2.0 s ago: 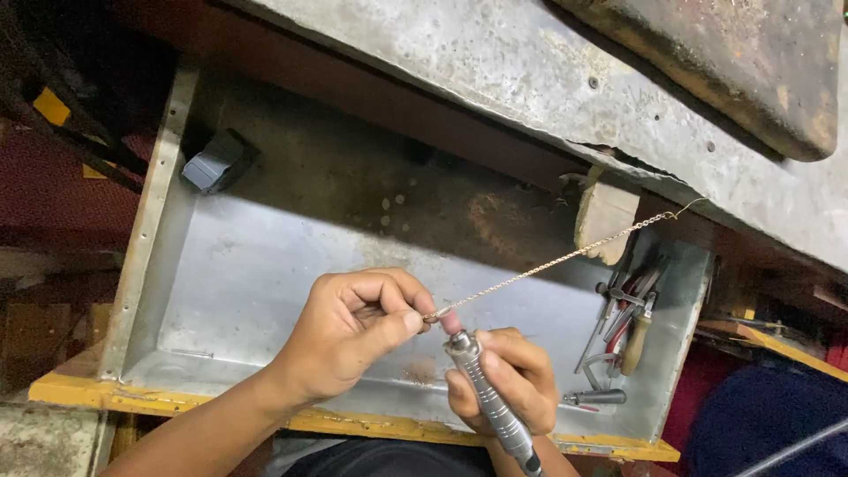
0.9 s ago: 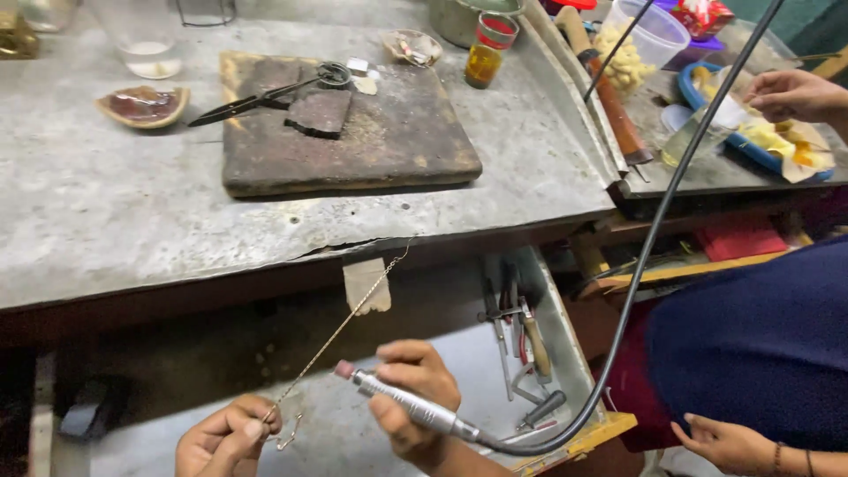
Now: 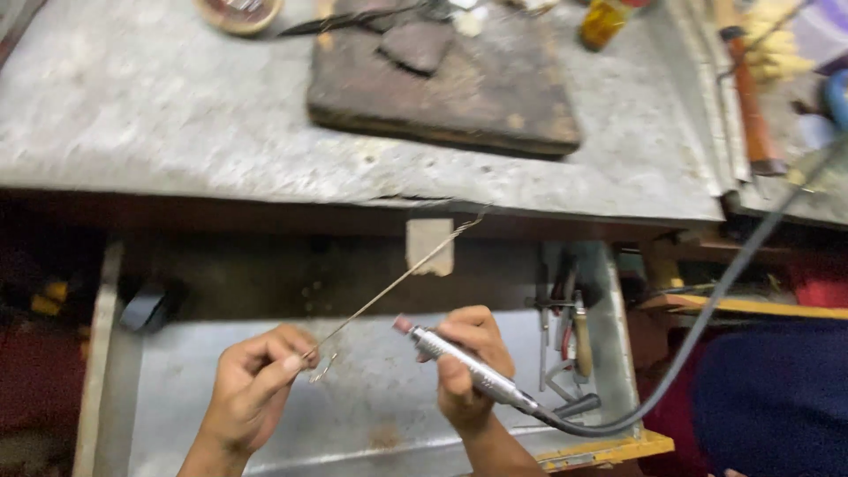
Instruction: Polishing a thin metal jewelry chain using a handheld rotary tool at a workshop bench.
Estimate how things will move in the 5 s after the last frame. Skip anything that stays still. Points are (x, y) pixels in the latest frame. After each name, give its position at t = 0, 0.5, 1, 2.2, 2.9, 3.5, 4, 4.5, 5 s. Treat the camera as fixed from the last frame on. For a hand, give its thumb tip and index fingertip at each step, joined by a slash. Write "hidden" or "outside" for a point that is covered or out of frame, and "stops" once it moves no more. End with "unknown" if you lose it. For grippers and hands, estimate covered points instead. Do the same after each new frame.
silver rotary tool handpiece with pink bit: (470, 366) (407, 397) (374, 417) (376, 419) (368, 425) (373, 417) (366, 414) (387, 408) (378, 417)
left hand: (298, 360)/(289, 381) (301, 362)/(297, 384) (302, 369)/(296, 388) (304, 367)/(300, 385) (300, 366)/(296, 387) (304, 366)/(300, 384) (305, 369)/(298, 386) (307, 372)/(298, 389) (293, 376)/(283, 397)
right hand: (446, 356)/(439, 333) (373, 385)/(387, 362) (344, 399)/(348, 383) (347, 394)/(351, 376) (339, 409)/(345, 390) (349, 404)/(355, 384) (341, 397)/(345, 380) (365, 389)/(374, 374) (355, 405)/(363, 390)

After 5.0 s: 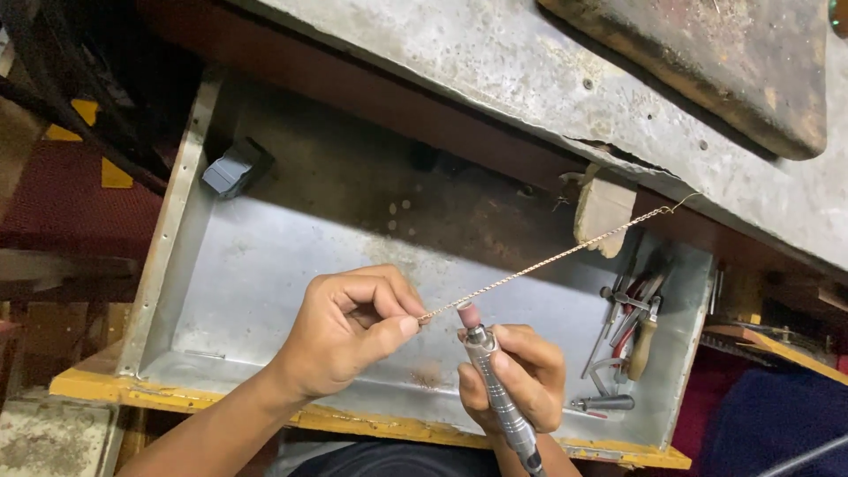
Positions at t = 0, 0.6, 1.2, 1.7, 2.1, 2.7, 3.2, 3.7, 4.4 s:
silver rotary tool handpiece with pink bit: (502, 395) (473, 399) (484, 397) (480, 403) (478, 399) (484, 391) (494, 393) (484, 399) (471, 395)
right hand: (469, 369)/(493, 361) (442, 371)/(462, 357) (451, 369)/(470, 357) (442, 374)/(465, 361) (444, 370)/(466, 357) (447, 364)/(470, 351) (466, 369)/(491, 360) (451, 372)/(474, 363) (440, 361)/(462, 351)

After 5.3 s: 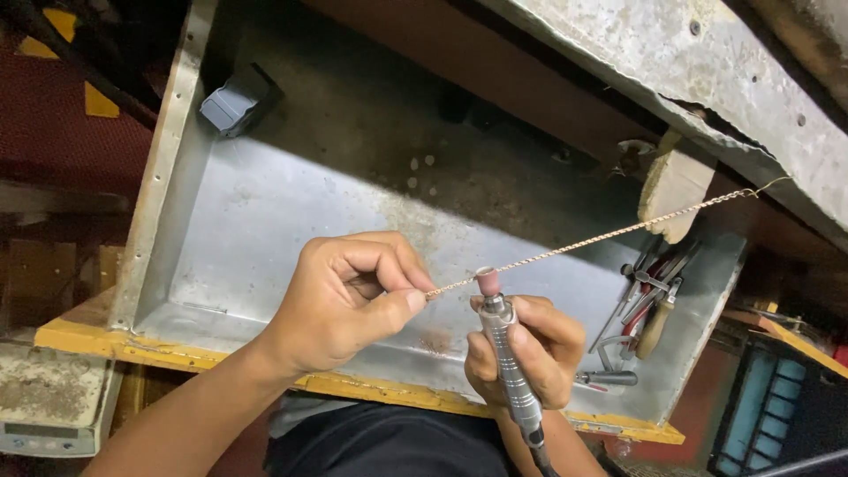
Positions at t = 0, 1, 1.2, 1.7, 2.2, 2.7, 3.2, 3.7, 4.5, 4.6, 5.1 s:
silver rotary tool handpiece with pink bit: (513, 367) (501, 377) (516, 376) (508, 380) (502, 382) (490, 382) (503, 378) (500, 368) (507, 383) (496, 383) (497, 377)
right hand: (485, 336)/(510, 333) (471, 350)/(497, 338) (491, 346)/(520, 343) (480, 352)/(509, 344) (473, 354)/(501, 341) (457, 346)/(485, 342) (471, 346)/(505, 341) (470, 345)/(501, 334) (478, 362)/(506, 347) (465, 355)/(492, 342) (463, 355)/(491, 339)

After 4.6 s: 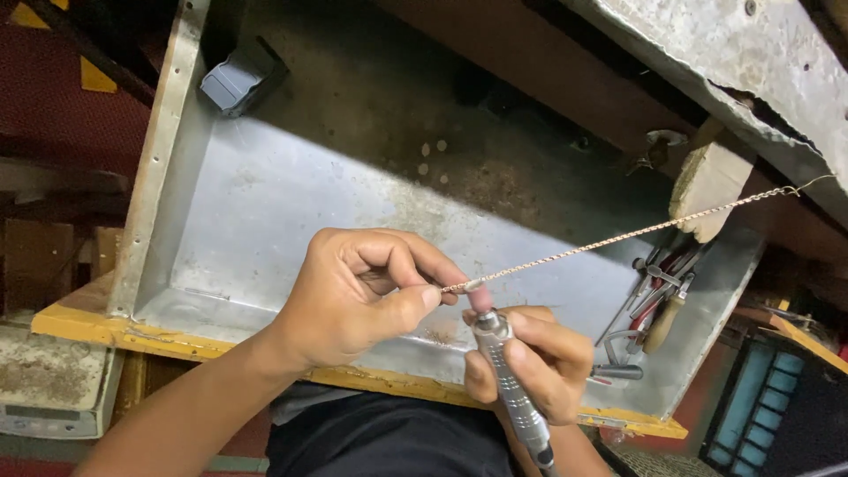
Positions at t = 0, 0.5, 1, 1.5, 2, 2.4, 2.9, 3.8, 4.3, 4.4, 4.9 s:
thin gold chain: (599, 245) (597, 245) (598, 244) (594, 246) (590, 248) (593, 248) (585, 250) (570, 253) stops
silver rotary tool handpiece with pink bit: (513, 386) (514, 380) (511, 379) (551, 371) (531, 377) (533, 376) (538, 386) (485, 390) (481, 394) (495, 384) (526, 370)
left hand: (440, 291)/(418, 313) (438, 292)/(417, 312) (434, 290)/(417, 310) (433, 304)/(405, 324) (433, 303)/(409, 324) (431, 304)/(405, 322) (404, 307)/(383, 325) (402, 309)/(378, 327) stops
right hand: (479, 355)/(510, 344) (478, 355)/(510, 341) (475, 346)/(506, 338) (531, 340)/(566, 337) (504, 345)/(540, 341) (509, 333)/(538, 337) (518, 357)/(552, 356) (452, 362)/(483, 352) (444, 352)/(475, 353) (466, 357)/(493, 348) (503, 330)/(531, 332)

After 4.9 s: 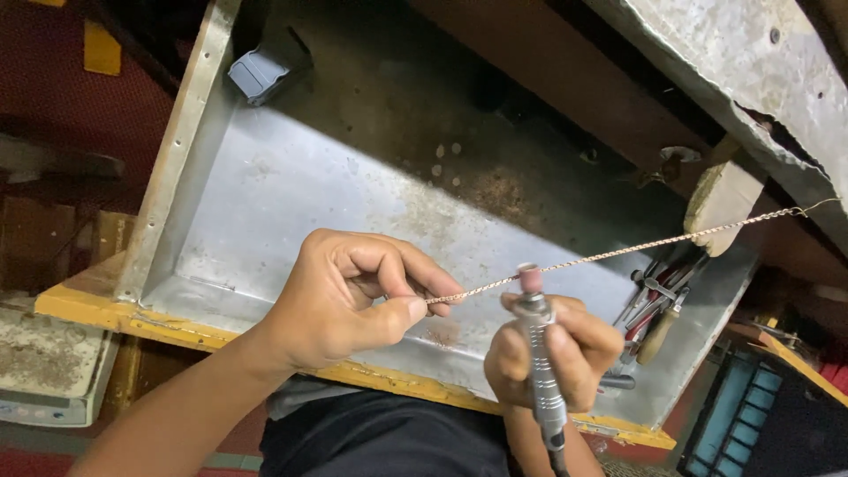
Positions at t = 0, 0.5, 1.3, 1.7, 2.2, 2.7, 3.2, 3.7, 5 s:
thin gold chain: (599, 257) (603, 258) (610, 255) (607, 251) (610, 246) (590, 218) (788, 232) outside (796, 237)
silver rotary tool handpiece with pink bit: (543, 371) (536, 374) (498, 387) (580, 357) (558, 396) (771, 395) (800, 393) (790, 377) (839, 339)
left hand: (427, 306)/(399, 324) (430, 308)/(403, 324) (430, 302)/(396, 318) (426, 304)/(398, 321) (422, 286)/(406, 306) (457, 222)/(454, 219) (815, 231)/(825, 210) outside (809, 235)/(818, 232)
right hand: (520, 332)/(552, 334) (507, 344)/(536, 340) (460, 344)/(495, 345) (558, 334)/(594, 315) (514, 370)/(559, 357) (745, 373)/(768, 356) (776, 375)/(793, 358) (768, 359)/(781, 345) (822, 324)/(840, 315)

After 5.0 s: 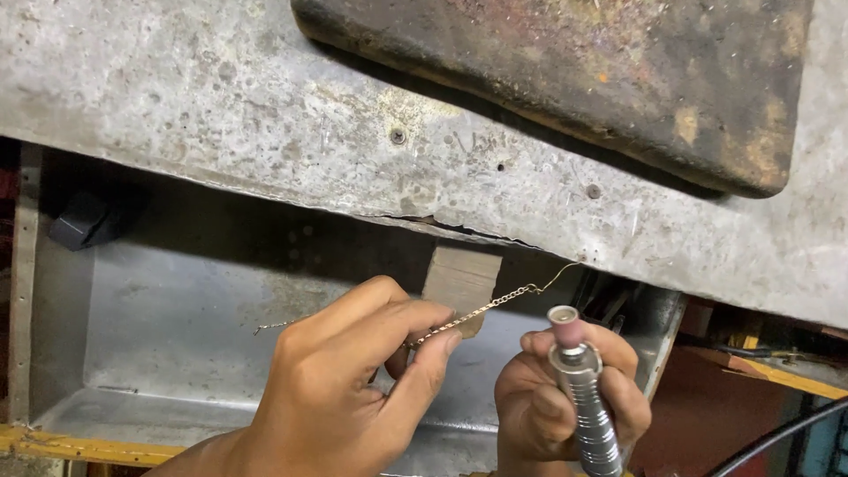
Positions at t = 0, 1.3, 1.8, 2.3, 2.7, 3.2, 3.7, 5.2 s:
thin gold chain: (431, 334) (436, 337) (461, 316) stops
silver rotary tool handpiece with pink bit: (590, 413) (563, 408) (549, 400) (536, 398) (535, 395) (550, 397) (534, 401) (560, 403)
right hand: (563, 399)/(606, 381) (544, 401)/(568, 346) (525, 386)/(555, 340) (509, 382)/(537, 340) (509, 373)/(538, 337) (524, 375)/(556, 336) (505, 384)/(533, 342) (531, 384)/(565, 351)

